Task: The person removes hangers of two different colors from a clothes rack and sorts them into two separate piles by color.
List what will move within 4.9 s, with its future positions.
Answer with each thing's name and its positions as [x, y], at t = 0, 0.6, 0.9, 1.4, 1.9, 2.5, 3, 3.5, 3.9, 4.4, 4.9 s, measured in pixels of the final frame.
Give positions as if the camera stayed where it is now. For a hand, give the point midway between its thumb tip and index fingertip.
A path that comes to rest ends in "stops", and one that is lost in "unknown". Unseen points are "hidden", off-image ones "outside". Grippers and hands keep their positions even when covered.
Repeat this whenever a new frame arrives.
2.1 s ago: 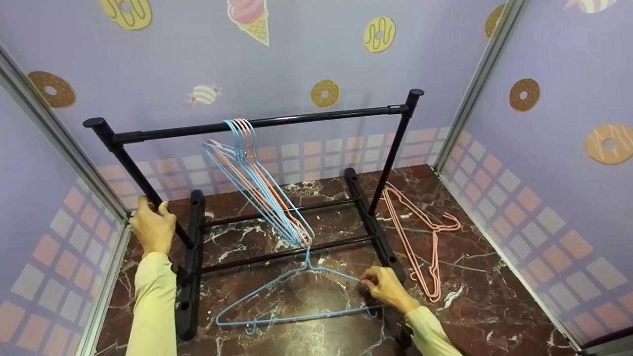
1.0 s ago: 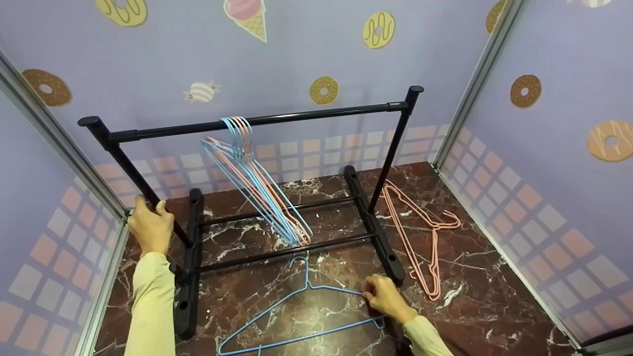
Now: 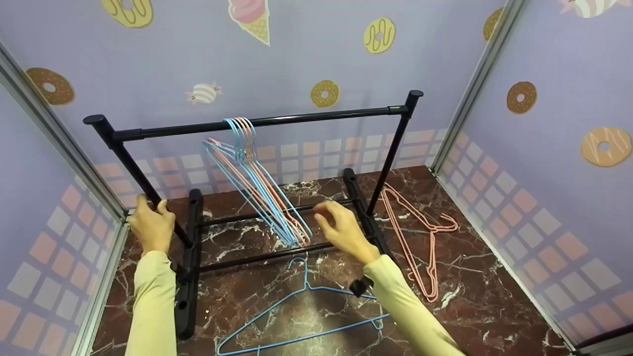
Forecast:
blue wire hanger: hidden [262, 188] [263, 187] [265, 186] [275, 183] [308, 215] [312, 243] [306, 274] [304, 299] [307, 314] [308, 313]
right hand: [312, 210] [287, 199] [284, 204] [289, 206] [304, 205] [341, 233] [353, 254] [354, 270] [355, 285] [355, 294] [353, 291]

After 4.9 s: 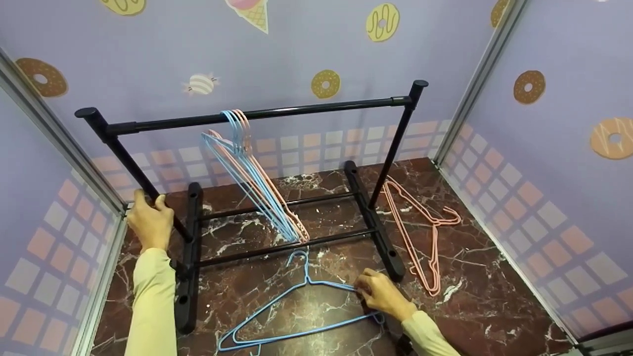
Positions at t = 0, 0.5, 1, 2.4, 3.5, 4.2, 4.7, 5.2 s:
pink wire hanger: hidden [259, 182] [259, 182] [257, 179] [270, 165] [302, 194] [350, 211] [407, 226]
right hand: [354, 285] [350, 277] [334, 233] [279, 202] [295, 196] [335, 221] [380, 241] [424, 261]

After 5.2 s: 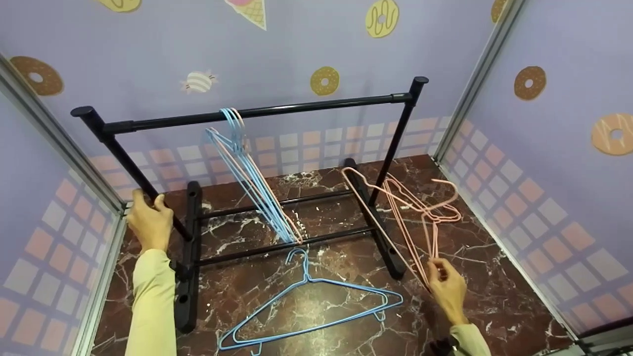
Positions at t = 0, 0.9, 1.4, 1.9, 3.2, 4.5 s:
pink wire hanger: [408, 223] [431, 218] [419, 225] stops
right hand: [425, 258] [433, 261] [427, 256] [427, 254] [317, 188] [273, 197]

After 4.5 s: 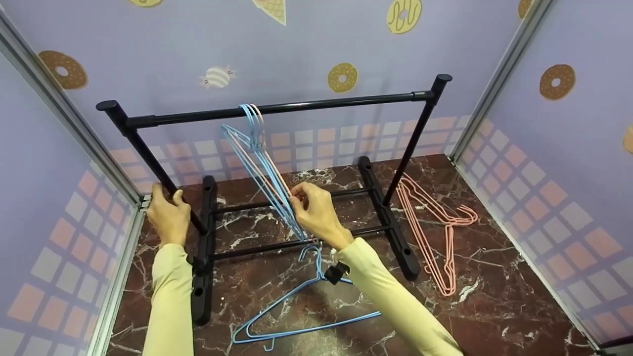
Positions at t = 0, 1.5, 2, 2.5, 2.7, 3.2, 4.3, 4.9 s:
pink wire hanger: [269, 176] [319, 192] [342, 214] [379, 222] [392, 221] [427, 216] [429, 223] [425, 231]
right hand: [289, 194] [346, 223] [373, 239] [402, 246] [413, 248] [434, 250] [438, 247] [440, 247]

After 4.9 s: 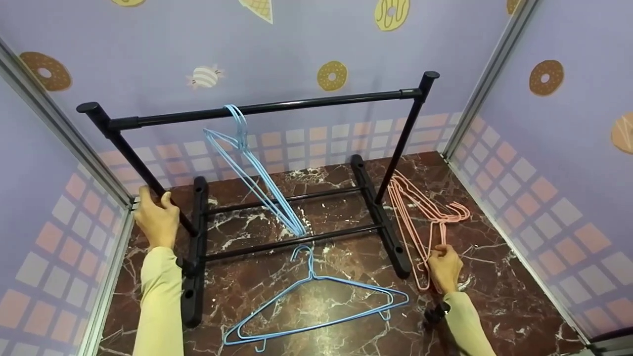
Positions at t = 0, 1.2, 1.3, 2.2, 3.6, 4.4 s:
blue wire hanger: [259, 177] [259, 177] [259, 177] [257, 175] [309, 217] [314, 286]
right hand: [432, 245] [301, 201] [292, 199] [281, 203] [352, 234] [363, 269]

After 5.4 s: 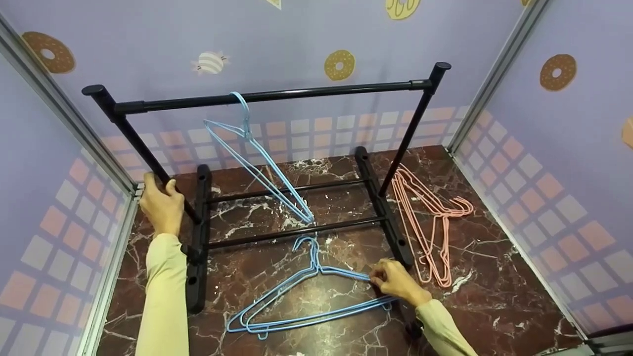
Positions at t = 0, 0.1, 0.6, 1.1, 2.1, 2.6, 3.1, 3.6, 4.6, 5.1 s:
blue wire hanger: [260, 168] [260, 168] [260, 168] [260, 168] [260, 167] [260, 155] [299, 155] [308, 179] [318, 249] [318, 279]
right hand: [369, 275] [369, 274] [347, 230] [302, 190] [289, 191] [293, 188] [327, 189] [347, 215] [368, 250] [372, 268]

